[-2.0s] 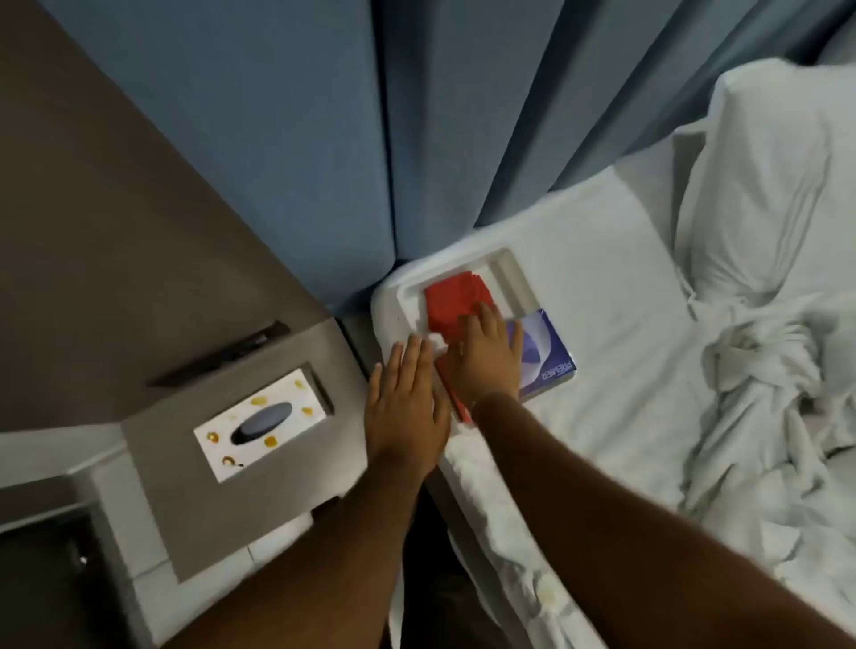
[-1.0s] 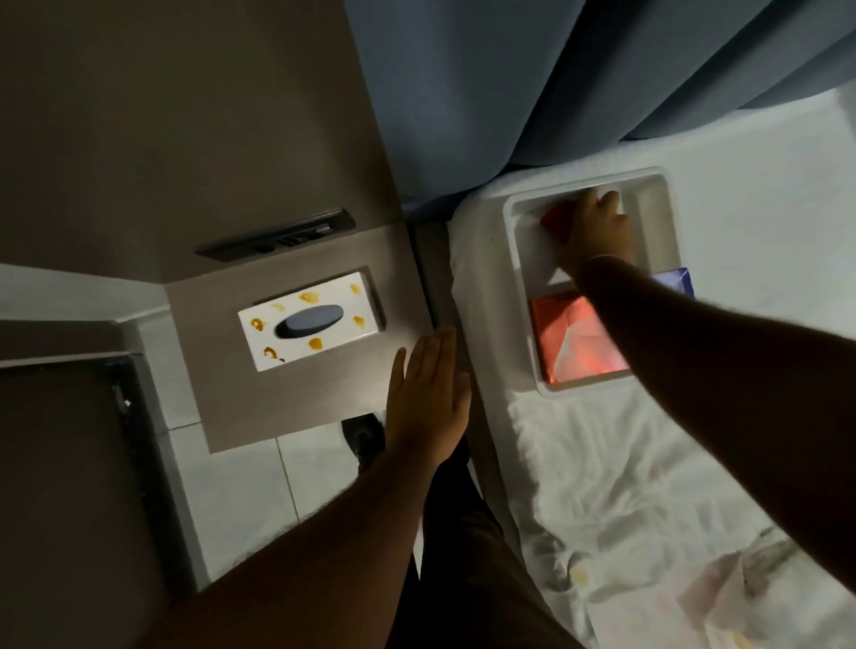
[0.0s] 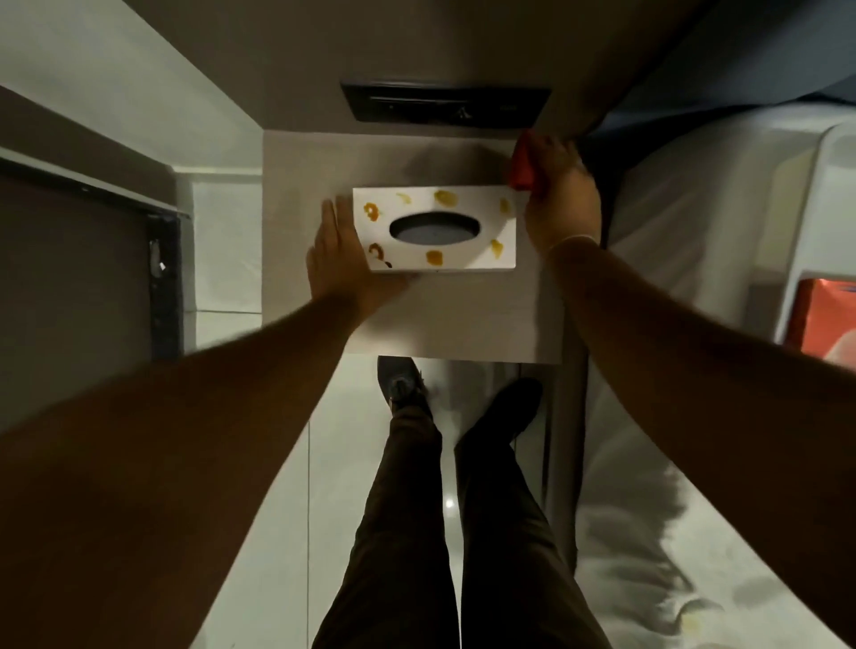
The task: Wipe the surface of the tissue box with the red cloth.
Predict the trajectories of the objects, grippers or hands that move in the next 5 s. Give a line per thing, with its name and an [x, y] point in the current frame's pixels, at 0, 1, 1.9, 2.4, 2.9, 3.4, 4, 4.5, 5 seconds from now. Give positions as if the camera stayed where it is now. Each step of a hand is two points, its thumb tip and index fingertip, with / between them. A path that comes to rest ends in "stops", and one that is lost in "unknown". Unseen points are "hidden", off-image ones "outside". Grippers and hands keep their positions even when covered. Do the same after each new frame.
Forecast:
red cloth: [527, 163] [500, 267] [382, 262] [458, 197] [375, 203] [501, 195] [422, 194] [514, 198] [409, 204]
left hand: [418, 273]/[339, 202] [388, 277]/[370, 186] [373, 259]/[348, 189] [381, 277]/[361, 193] [386, 266]/[358, 188] [384, 281]/[363, 192] stops
right hand: [541, 184]/[534, 138] [491, 299]/[492, 246] [367, 296]/[356, 239] [439, 219]/[444, 168] [357, 228]/[347, 178] [476, 214]/[488, 164] [412, 218]/[407, 161] [497, 217]/[511, 167] [392, 216]/[381, 164]

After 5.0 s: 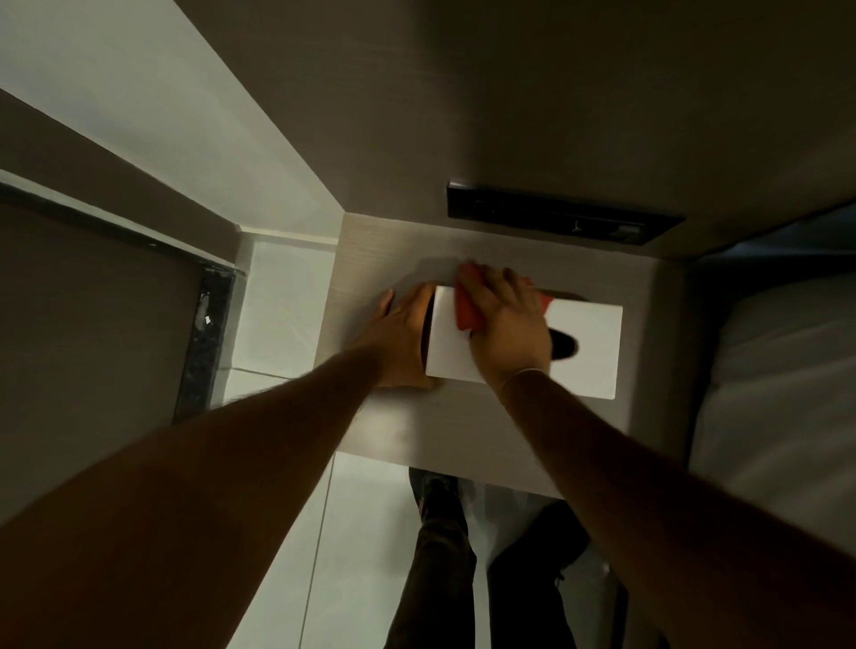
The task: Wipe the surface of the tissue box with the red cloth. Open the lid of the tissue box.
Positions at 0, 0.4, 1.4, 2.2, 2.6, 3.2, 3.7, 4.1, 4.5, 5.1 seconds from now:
red cloth: [481, 298] [456, 329] [604, 414] outside outside stops
left hand: [450, 382]/[440, 286] [453, 380]/[443, 289] [516, 453]/[508, 357] [824, 510]/outside [646, 464]/[657, 377] [469, 366]/[444, 349] [424, 354]/[421, 353] [457, 325]/[450, 334] [485, 337]/[443, 331] [480, 337]/[440, 332]
right hand: [475, 321]/[473, 266] [449, 378]/[427, 340] [657, 431]/[674, 385] outside outside [587, 333]/[604, 341] [585, 342]/[604, 352] [577, 343]/[606, 351] [565, 342]/[601, 347] [567, 344]/[605, 347]

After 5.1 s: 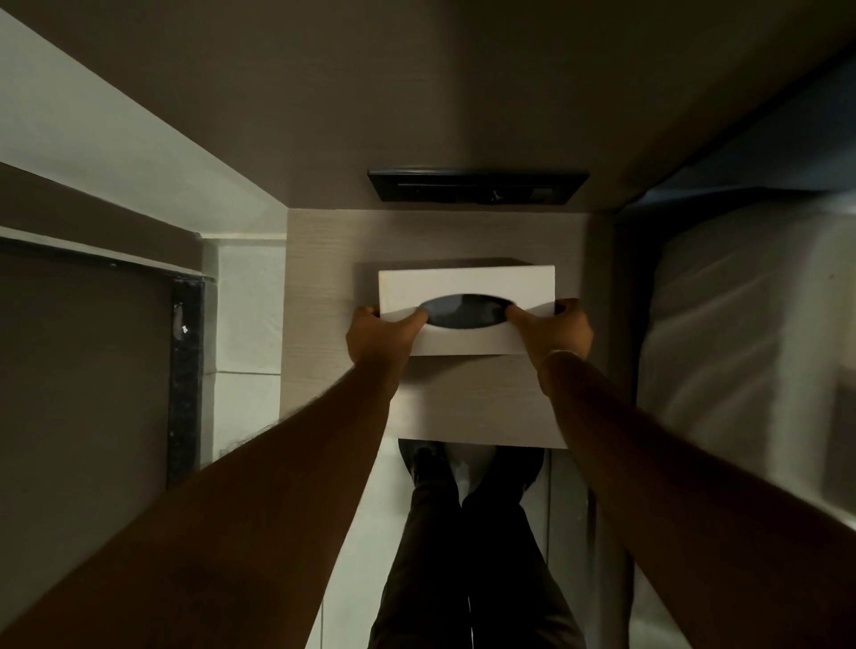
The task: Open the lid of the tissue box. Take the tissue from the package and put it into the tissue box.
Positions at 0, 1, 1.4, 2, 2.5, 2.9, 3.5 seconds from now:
white tissue box lid with oval slot: [467, 310] [466, 388] [463, 405] [464, 399] [466, 398] [465, 398] [512, 422]
left hand: [425, 310]/[389, 311] [422, 382]/[381, 376] [422, 398]/[381, 392] [423, 390]/[383, 384] [416, 386]/[376, 357] [365, 394]/[327, 364] outside
right hand: [505, 306]/[542, 303] [508, 390]/[550, 387] [503, 400]/[542, 392] [503, 396]/[542, 391] [501, 396]/[543, 387] [506, 387]/[554, 379] outside

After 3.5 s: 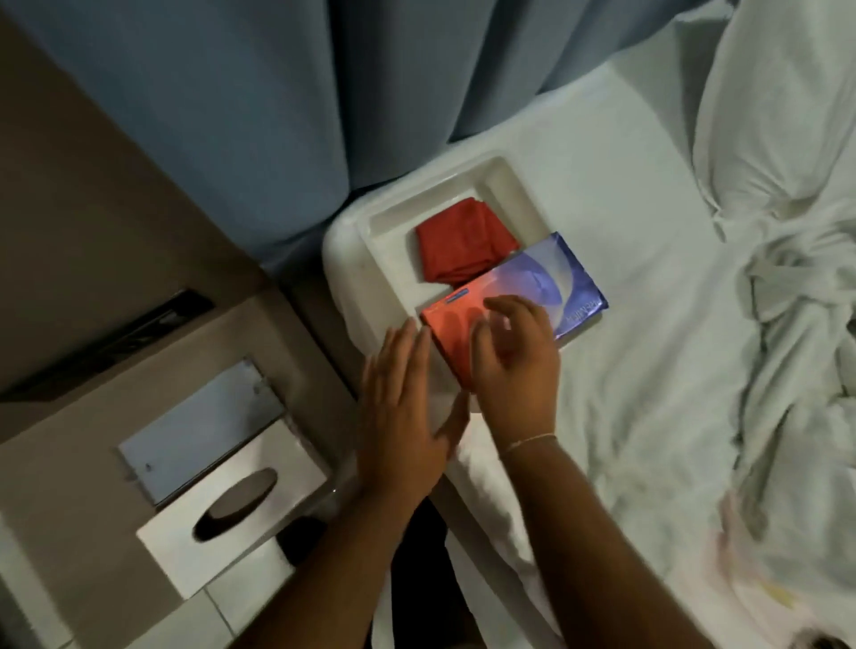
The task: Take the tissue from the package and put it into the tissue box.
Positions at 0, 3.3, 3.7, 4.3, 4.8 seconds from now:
red and blue tissue package: [515, 302] [584, 243] [536, 288] [592, 282] [592, 282]
stack of white tissues: hidden [726, 201] [708, 229] [383, 352] [133, 479]
left hand: [465, 391]/[418, 329] [567, 349]/[530, 237] [560, 351]/[533, 268] [325, 396]/[318, 364] [139, 498]/[140, 490]
right hand: [486, 325]/[488, 310] [789, 125]/[796, 131] [680, 250]/[722, 222] [447, 345]/[459, 317] [241, 420]/[235, 413]

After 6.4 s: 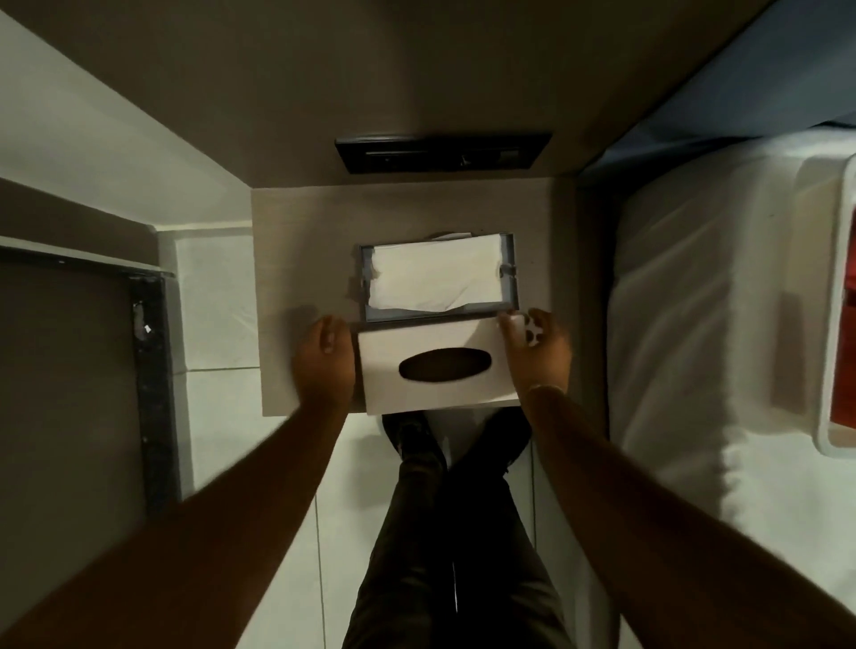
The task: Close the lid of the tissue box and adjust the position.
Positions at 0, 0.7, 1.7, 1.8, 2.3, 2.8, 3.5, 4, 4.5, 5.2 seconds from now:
white tissue box lid with oval slot: [444, 364] [441, 348] [441, 265] [437, 264] [449, 259] [449, 260] [451, 264] [452, 270] [451, 277] [452, 278]
stack of white tissues: [436, 274] [436, 274] [436, 274] [436, 274] [436, 274] [436, 274] [436, 274] [436, 274] [454, 269] [459, 271]
left hand: [339, 323]/[343, 334] [403, 350]/[355, 353] [399, 269]/[366, 274] [396, 270]/[365, 275] [407, 261]/[371, 268] [407, 267]/[375, 273] [410, 271]/[380, 279] [412, 276]/[384, 275] [413, 287]/[391, 275] [413, 286]/[389, 275]
right hand: [500, 316]/[525, 315] [486, 334]/[524, 314] [480, 256]/[516, 249] [479, 255]/[514, 246] [489, 252]/[526, 244] [490, 251]/[525, 239] [490, 256]/[524, 245] [492, 264]/[523, 254] [491, 272]/[523, 258] [494, 271]/[526, 256]

